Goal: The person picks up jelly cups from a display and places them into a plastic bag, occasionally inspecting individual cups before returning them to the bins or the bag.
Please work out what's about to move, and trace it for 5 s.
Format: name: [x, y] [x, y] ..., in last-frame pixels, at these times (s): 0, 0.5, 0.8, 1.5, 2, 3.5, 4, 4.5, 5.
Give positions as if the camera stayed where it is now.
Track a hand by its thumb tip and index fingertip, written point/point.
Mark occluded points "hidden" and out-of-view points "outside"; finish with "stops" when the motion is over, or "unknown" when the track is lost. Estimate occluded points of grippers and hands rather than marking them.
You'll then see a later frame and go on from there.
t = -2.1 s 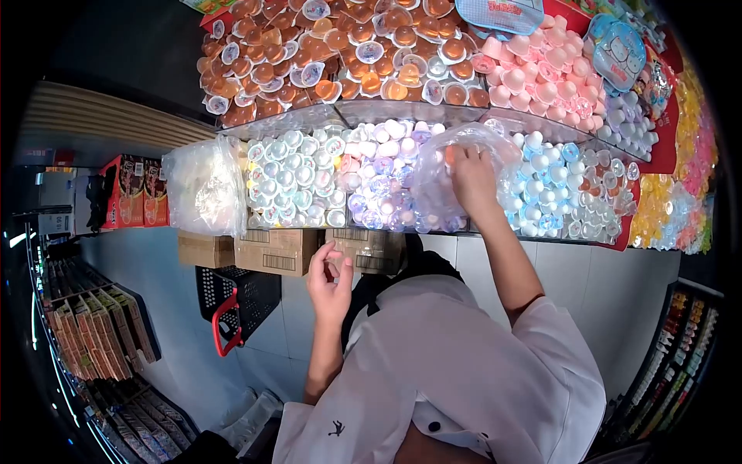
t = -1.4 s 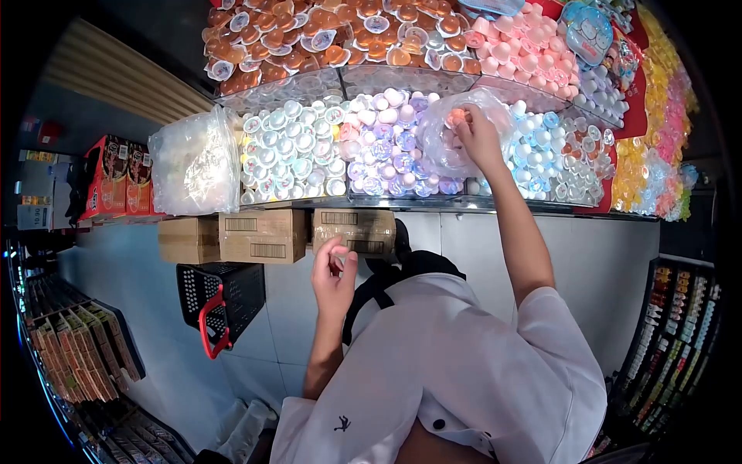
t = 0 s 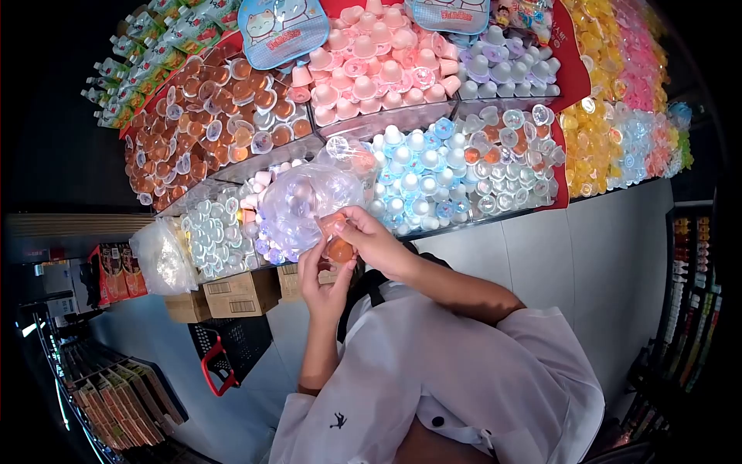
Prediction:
orange jelly cup with white rim: [339, 249] [366, 256] [398, 263] [490, 233] [488, 188] [483, 137] stops
small peach jelly cup: [333, 224] [368, 233] [409, 241] [532, 247] [539, 235] [599, 198] [598, 212] [630, 207] [652, 212]
left hand: [350, 262]/[323, 237] [366, 274]/[353, 245] [396, 282]/[393, 250] [510, 242]/[505, 223] [510, 192]/[505, 182] [598, 210]/[601, 185] [598, 223]/[601, 202] [627, 216]/[632, 197] [650, 217]/[653, 204]
right hand: [336, 220]/[328, 218] [372, 233]/[368, 225] [418, 240]/[411, 233] [538, 248]/[528, 242] [545, 234]/[536, 231] [600, 207]/[594, 189] [600, 219]/[596, 202] [630, 216]/[629, 201] [654, 220]/[651, 208]

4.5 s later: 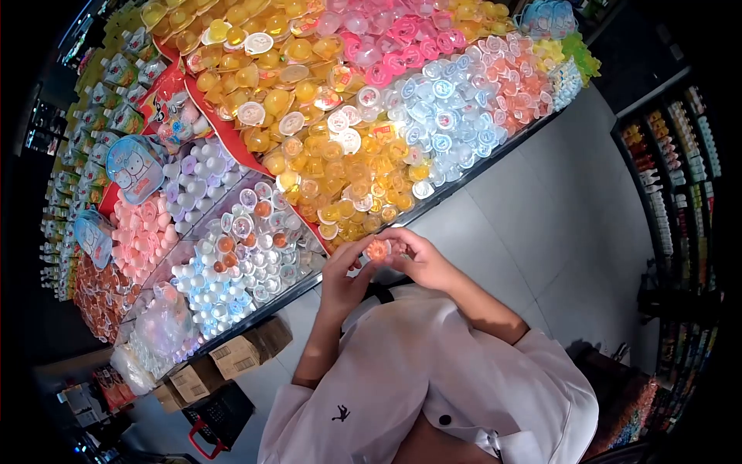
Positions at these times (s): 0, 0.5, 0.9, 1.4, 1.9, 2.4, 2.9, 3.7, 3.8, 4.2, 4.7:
small peach jelly cup: [378, 249] [466, 216] [462, 194] [495, 157] [547, 119] [535, 114] [532, 79] [515, 56] [515, 56] [528, 61] hidden
left hand: [379, 264]/[371, 236] [461, 228]/[457, 206] [467, 210]/[457, 183] [496, 166]/[492, 145] [546, 129]/[543, 111] [533, 124]/[530, 105] [532, 86]/[526, 75] [519, 61]/[511, 53] [520, 61]/[510, 53] [530, 67]/[522, 54] [529, 87]/[520, 73]
right hand: [384, 261]/[375, 242] [472, 229]/[465, 208] [464, 210]/[459, 183] [497, 171]/[494, 149] [553, 129]/[550, 110] [541, 123]/[535, 104] [537, 87]/[533, 72] [538, 70]/[527, 58] [539, 69]/[527, 58] [537, 72]/[529, 59] [524, 60]/[523, 50]

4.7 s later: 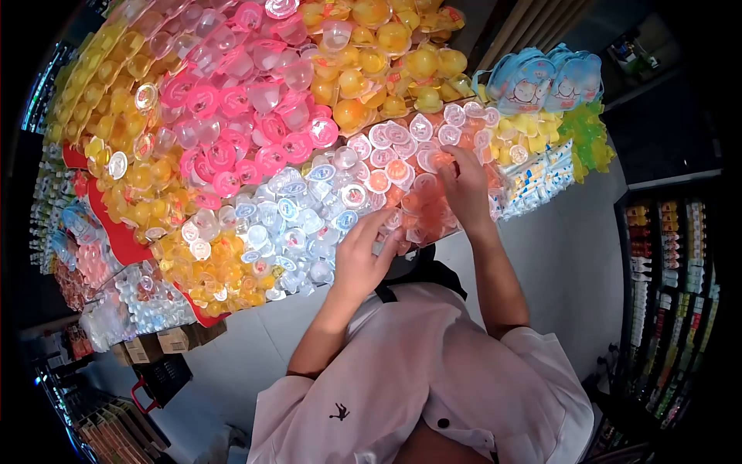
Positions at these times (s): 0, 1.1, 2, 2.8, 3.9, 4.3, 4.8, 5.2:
left hand: [398, 235]/[391, 212] [376, 190]/[359, 159] [330, 275]/[317, 249] [328, 286]/[315, 269] [202, 340]/[194, 326] [195, 342]/[189, 329] [174, 358]/[167, 347] [154, 372]/[148, 362]
right hand: [442, 165]/[449, 147] [387, 169]/[383, 149] [384, 252]/[379, 236] [363, 264]/[355, 249] [214, 333]/[208, 321] [202, 336]/[197, 325] [165, 350]/[160, 343] [154, 372]/[147, 363]

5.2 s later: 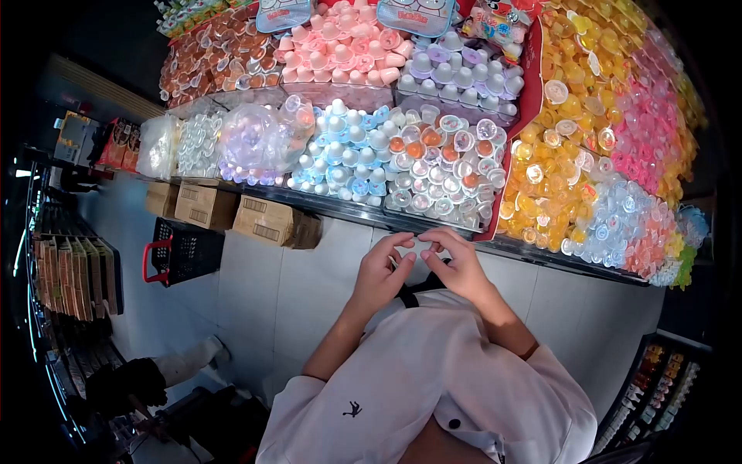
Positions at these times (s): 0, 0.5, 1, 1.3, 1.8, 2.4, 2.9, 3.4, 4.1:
pale lilac jelly cup: hidden hidden hidden hidden hidden hidden [255, 139] [269, 153] [278, 145]
left hand: [412, 258]/[410, 235] [375, 226]/[373, 210] [289, 196]/[289, 187] [239, 177]/[239, 167] [238, 150]/[237, 133] [241, 150]/[239, 130] [246, 150]/[248, 136] [254, 135]/[255, 129] [280, 137]/[279, 131]
right hand: [424, 257]/[422, 237] [417, 205]/[415, 200] [320, 186]/[327, 187] [244, 149]/[238, 143] [273, 131]/[275, 125] [277, 133]/[278, 129] [253, 147]/[255, 142] [264, 163]/[273, 153] [271, 155]/[281, 145]

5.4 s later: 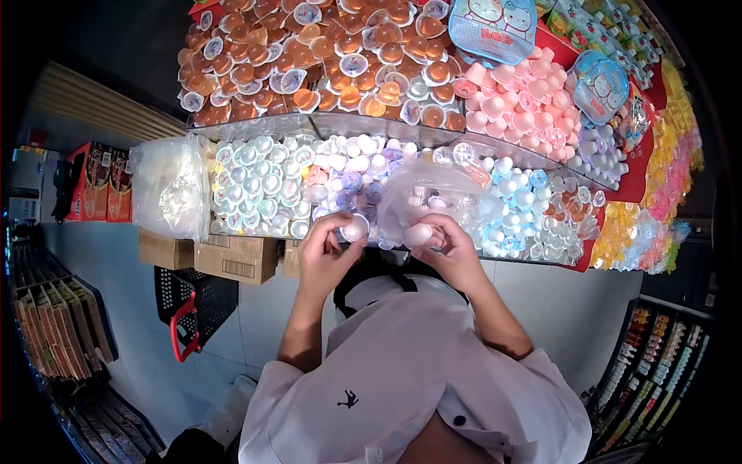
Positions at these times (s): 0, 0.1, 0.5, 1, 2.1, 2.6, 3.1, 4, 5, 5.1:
clear plastic bag: [436, 197] [436, 197] [436, 197] [433, 195] [457, 184] [466, 188] [503, 194] [503, 194] [445, 200] [445, 198]
pale lilac jelly cup: [417, 234] [399, 227] [362, 189] [373, 189] hidden hidden hidden hidden hidden hidden
pale lilac jelly cup: [354, 229] [346, 225] [345, 202] [354, 184] stops
pale lilac jelly cup: hidden hidden hidden hidden hidden [457, 207] [497, 211] [527, 240] [365, 210] [363, 208]
left hand: [362, 240]/[348, 223] [353, 236]/[337, 221] [341, 212]/[328, 197] [358, 192]/[346, 177] [448, 212]/[433, 209] [448, 213]/[437, 203] [468, 217]/[458, 196] [492, 256]/[489, 234] [372, 215]/[358, 201] [370, 213]/[357, 199]
right hand: [415, 252]/[418, 224] [398, 243]/[399, 215] [367, 196]/[359, 178] [422, 206]/[412, 195] [455, 190]/[453, 190] [447, 189]/[454, 186] [489, 223]/[492, 202] [510, 246]/[500, 226] [480, 212]/[478, 198] [483, 212]/[481, 199]

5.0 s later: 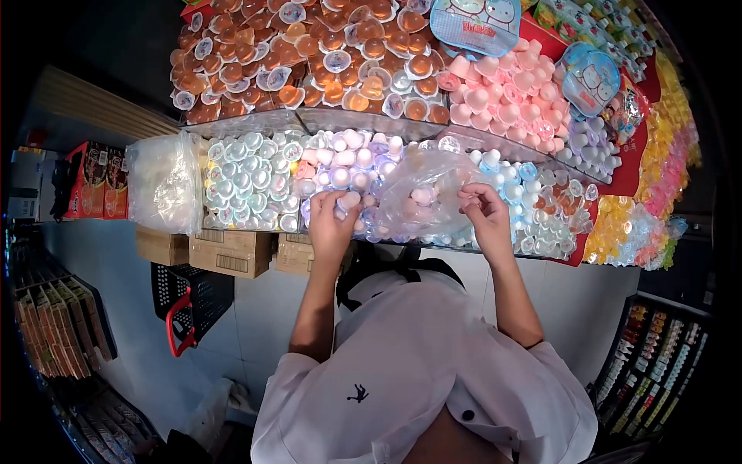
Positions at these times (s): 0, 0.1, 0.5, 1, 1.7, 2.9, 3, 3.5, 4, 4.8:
clear plastic bag: [427, 191] [427, 189] [429, 188] [439, 183] [453, 186] [426, 189] [427, 189] [432, 190] [434, 190] [470, 185]
pale lilac jelly cup: [348, 202] [347, 200] [351, 194] [380, 189] [380, 189] hidden hidden hidden hidden hidden
pale lilac jelly cup: hidden hidden [418, 196] [429, 189] [451, 230] [375, 166] [376, 166] hidden hidden hidden
pink jelly cup: hidden hidden hidden hidden hidden [430, 193] [430, 192] [431, 192] [431, 195] [471, 204]
left hand: [357, 207]/[343, 194] [356, 206]/[343, 193] [356, 204]/[342, 186] [392, 224]/[385, 203] [447, 244]/[446, 220] [379, 175]/[370, 163] [380, 175]/[370, 163] [378, 206]/[374, 189] [394, 205]/[397, 190] [472, 217]/[472, 195]
right hand: [464, 204]/[462, 189] [467, 203]/[465, 191] [430, 201]/[424, 189] [431, 199]/[429, 185] [455, 245]/[457, 223] [445, 200]/[439, 189] [447, 202]/[443, 187] [444, 199]/[444, 193] [439, 196]/[440, 197] [479, 210]/[477, 207]

